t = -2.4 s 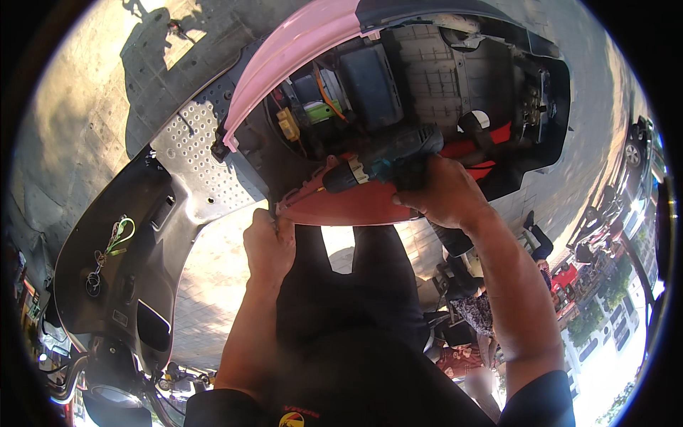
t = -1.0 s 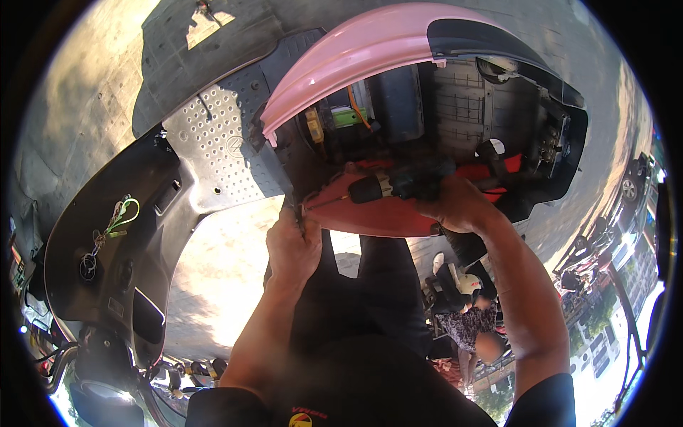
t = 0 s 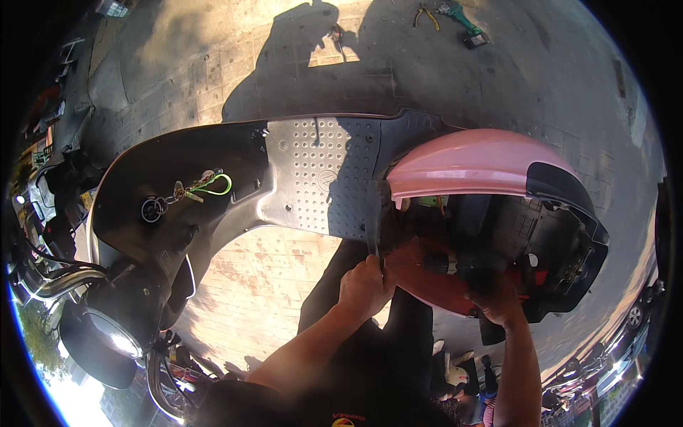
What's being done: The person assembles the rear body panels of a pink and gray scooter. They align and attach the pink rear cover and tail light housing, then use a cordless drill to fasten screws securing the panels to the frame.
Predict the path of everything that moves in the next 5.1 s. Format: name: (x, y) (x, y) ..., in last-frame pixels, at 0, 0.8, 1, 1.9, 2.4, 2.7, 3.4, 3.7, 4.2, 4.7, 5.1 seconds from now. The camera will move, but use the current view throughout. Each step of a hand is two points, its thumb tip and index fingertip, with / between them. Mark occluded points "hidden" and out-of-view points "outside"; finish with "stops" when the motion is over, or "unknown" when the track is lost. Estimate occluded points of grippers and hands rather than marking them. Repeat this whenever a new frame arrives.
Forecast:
teal cordless drill: (461, 265) (503, 266) (508, 272) (495, 291) (502, 285) (513, 326) (494, 383) (512, 390) (584, 363) hidden hidden
curved gray cover panel: (375, 222) (362, 202) (376, 233) stops
small silver screw: hidden hidden hidden hidden hidden (210, 247) hidden hidden hidden hidden (655, 249)
left hand: (387, 268)/(374, 272) (383, 266)/(371, 264) (288, 171)/(284, 174) (251, 144)/(245, 144) (229, 168)/(231, 162) (210, 264)/(203, 240) (415, 313)/(424, 307) (484, 325)/(486, 322) (567, 327)/(569, 321) (641, 269)/(639, 269) (657, 241)/(658, 239)
right hand: (466, 297)/(471, 279) (495, 293)/(497, 288) (496, 300)/(499, 296) (487, 315)/(497, 301) (492, 317)/(506, 300) (495, 363)/(512, 345) (476, 397)/(482, 388) (493, 402)/(496, 394) (571, 374)/(572, 367) (641, 328)/(644, 312) unknown

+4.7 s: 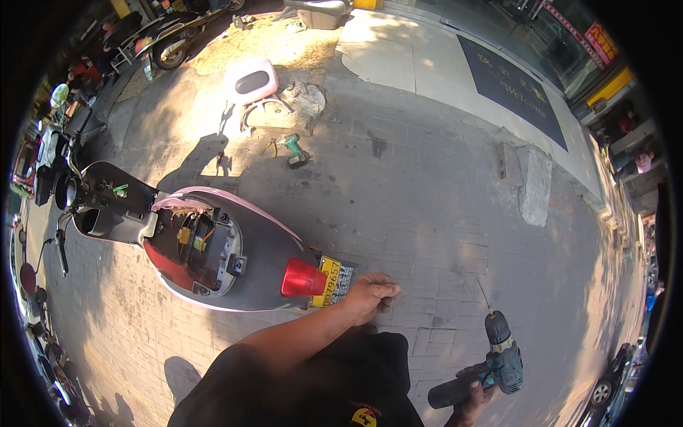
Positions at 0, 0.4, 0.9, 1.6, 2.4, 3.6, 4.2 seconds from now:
teal cordless drill: (505, 361) (493, 198) (408, 106) (287, 54) (159, 78) (146, 140) (112, 167)
small silver screw: hidden (367, 229) (297, 192) (260, 156) (169, 148) (145, 175) (107, 204)
left hand: (396, 286)/(394, 287) (356, 215)/(358, 213) (300, 195)/(288, 185) (258, 160)/(261, 161) (167, 153)/(174, 154) (167, 210)/(170, 213) (145, 148)/(133, 164)
right hand: (475, 380)/(488, 359) (486, 236)/(474, 216) (428, 149)/(417, 142) (324, 85)/(305, 88) (205, 81)/(196, 91) (167, 123)/(173, 130) (145, 152)/(141, 160)

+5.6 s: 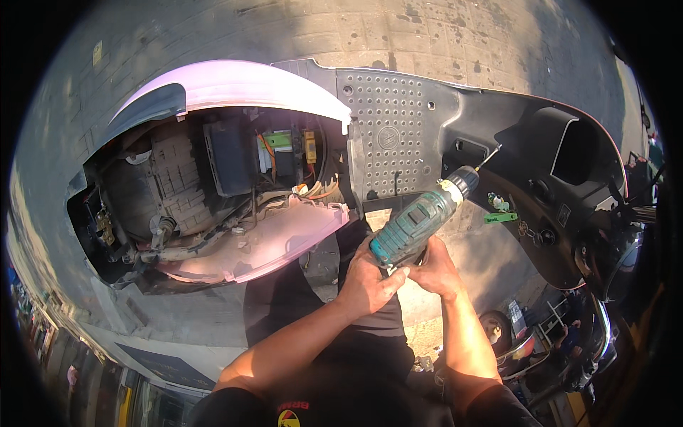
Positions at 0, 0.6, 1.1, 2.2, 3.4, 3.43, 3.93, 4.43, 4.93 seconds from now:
teal cordless drill: (414, 224) (392, 144) stops
curved gray cover panel: (354, 165) (354, 165) (354, 167) (339, 156) (348, 165) (351, 165) (351, 160) (348, 160) (355, 154)
small silver screw: (498, 147) (434, 99) stops
left hand: (397, 278)/(392, 248) (328, 269)/(315, 232) (324, 252)/(322, 241) (331, 255)/(328, 244) (146, 256)/(122, 243) (112, 263)/(95, 255) (95, 268)/(92, 261) (331, 252)/(315, 224) (331, 237)/(331, 228)
right hand: (399, 264)/(405, 230) (402, 178)/(405, 166) (372, 167)/(354, 168) (344, 188)/(343, 179) (364, 172)/(354, 175) (365, 172)/(355, 173) (357, 173)/(354, 178) (346, 177)/(344, 176) (336, 178)/(342, 179)

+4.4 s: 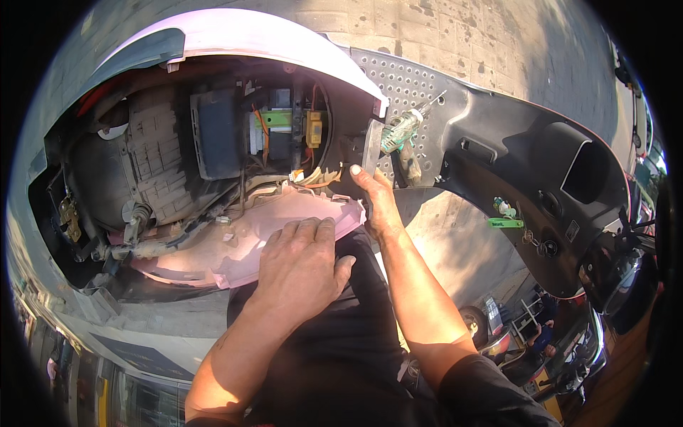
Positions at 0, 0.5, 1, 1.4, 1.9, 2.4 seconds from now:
pink scooter side panel: (267, 235) (261, 236) (238, 243) (226, 248) (223, 245) (221, 241)
curved gray cover panel: (372, 149) (347, 148) (329, 136) (331, 126) (331, 121) (334, 121)
left hand: (342, 254)/(323, 220) (339, 235)/(338, 225) (336, 229)/(332, 221) (339, 222)/(330, 217) (342, 219)/(332, 209) (338, 220)/(337, 202)
right hand: (354, 167)/(349, 165) (345, 167)/(345, 168) (336, 165)/(344, 171) (339, 160)/(342, 166) (335, 159)/(349, 154) (338, 166)/(345, 162)

